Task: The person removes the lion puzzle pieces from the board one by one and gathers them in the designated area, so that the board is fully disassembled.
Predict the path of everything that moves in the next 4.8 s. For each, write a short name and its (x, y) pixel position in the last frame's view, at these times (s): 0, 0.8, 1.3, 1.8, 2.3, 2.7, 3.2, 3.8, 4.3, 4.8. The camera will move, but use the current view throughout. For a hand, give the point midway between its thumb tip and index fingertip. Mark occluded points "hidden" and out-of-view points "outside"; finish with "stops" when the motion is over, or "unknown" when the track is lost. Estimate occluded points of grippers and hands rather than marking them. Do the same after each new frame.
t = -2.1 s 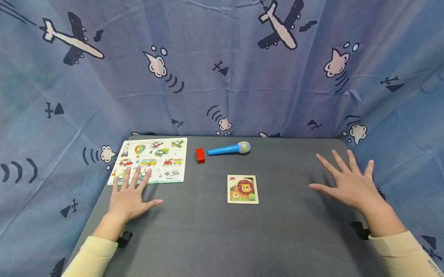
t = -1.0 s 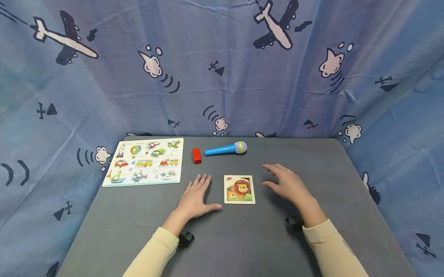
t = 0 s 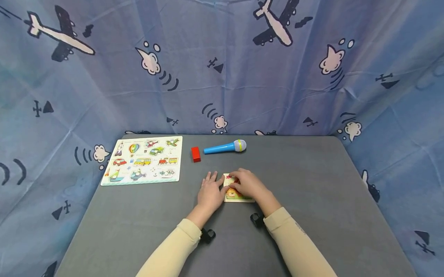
cream puzzle piece with red logo: (230, 178) (230, 178) (228, 178) (229, 178) (230, 177) (239, 166) (258, 161) (271, 165) stops
right hand: (237, 180) (235, 179) (236, 179) (235, 179) (235, 178) (245, 163) (265, 157) (278, 162) (279, 162) (273, 156)

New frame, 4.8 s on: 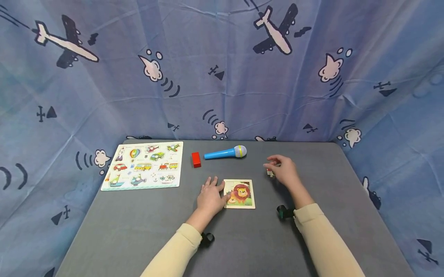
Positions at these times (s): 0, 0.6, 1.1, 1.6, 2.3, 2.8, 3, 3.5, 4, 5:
cream puzzle piece with brown mane: (239, 185) (239, 185) (239, 185) (238, 185) (239, 185) (241, 178) (252, 176) (275, 173) (285, 172) (285, 173)
right hand: (273, 162) (255, 171) (243, 183) (239, 186) (241, 186) (247, 176) (258, 174) (282, 169) (293, 169) (287, 164)

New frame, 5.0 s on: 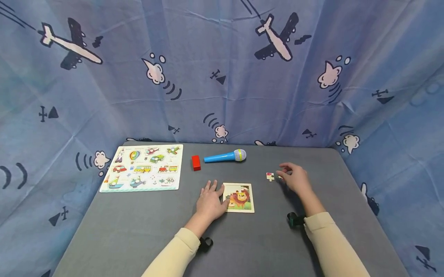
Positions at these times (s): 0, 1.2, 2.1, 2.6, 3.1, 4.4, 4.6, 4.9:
puzzle corner piece with dark foliage: (246, 189) (246, 189) (247, 190) (247, 189) (248, 189) (248, 187) (260, 177) (285, 173)
right hand: (286, 168) (250, 187) (247, 195) (248, 192) (251, 194) (256, 183) (269, 176) (292, 168)

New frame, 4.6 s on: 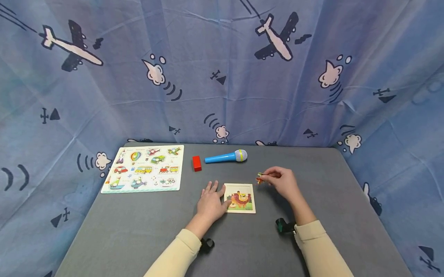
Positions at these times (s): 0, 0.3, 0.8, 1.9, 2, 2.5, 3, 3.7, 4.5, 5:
puzzle corner piece with dark foliage: (261, 178) (286, 173) (298, 177) stops
right hand: (270, 176) (293, 168) (305, 172) (299, 163) (296, 163) (279, 171) (269, 177) (250, 186) (236, 198) (237, 197)

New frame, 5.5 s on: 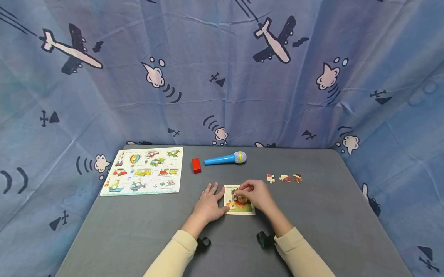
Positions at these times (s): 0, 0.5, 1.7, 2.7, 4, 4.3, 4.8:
green and orange puzzle piece: (237, 193) (262, 186) (272, 189) stops
red and yellow lion mane puzzle piece: (240, 201) (240, 201) (240, 201) (240, 201) (238, 197) (243, 193) (268, 190)
right hand: (245, 191) (271, 184) (282, 184) (248, 189) (243, 196) (248, 191) (274, 186)

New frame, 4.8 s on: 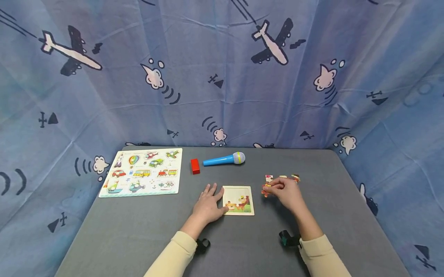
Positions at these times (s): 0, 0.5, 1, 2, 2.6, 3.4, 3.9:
red and yellow lion mane puzzle piece: (266, 190) (284, 189) (285, 189) hidden (285, 190) stops
right hand: (273, 186) (291, 184) (292, 186) (267, 187) (251, 200) stops

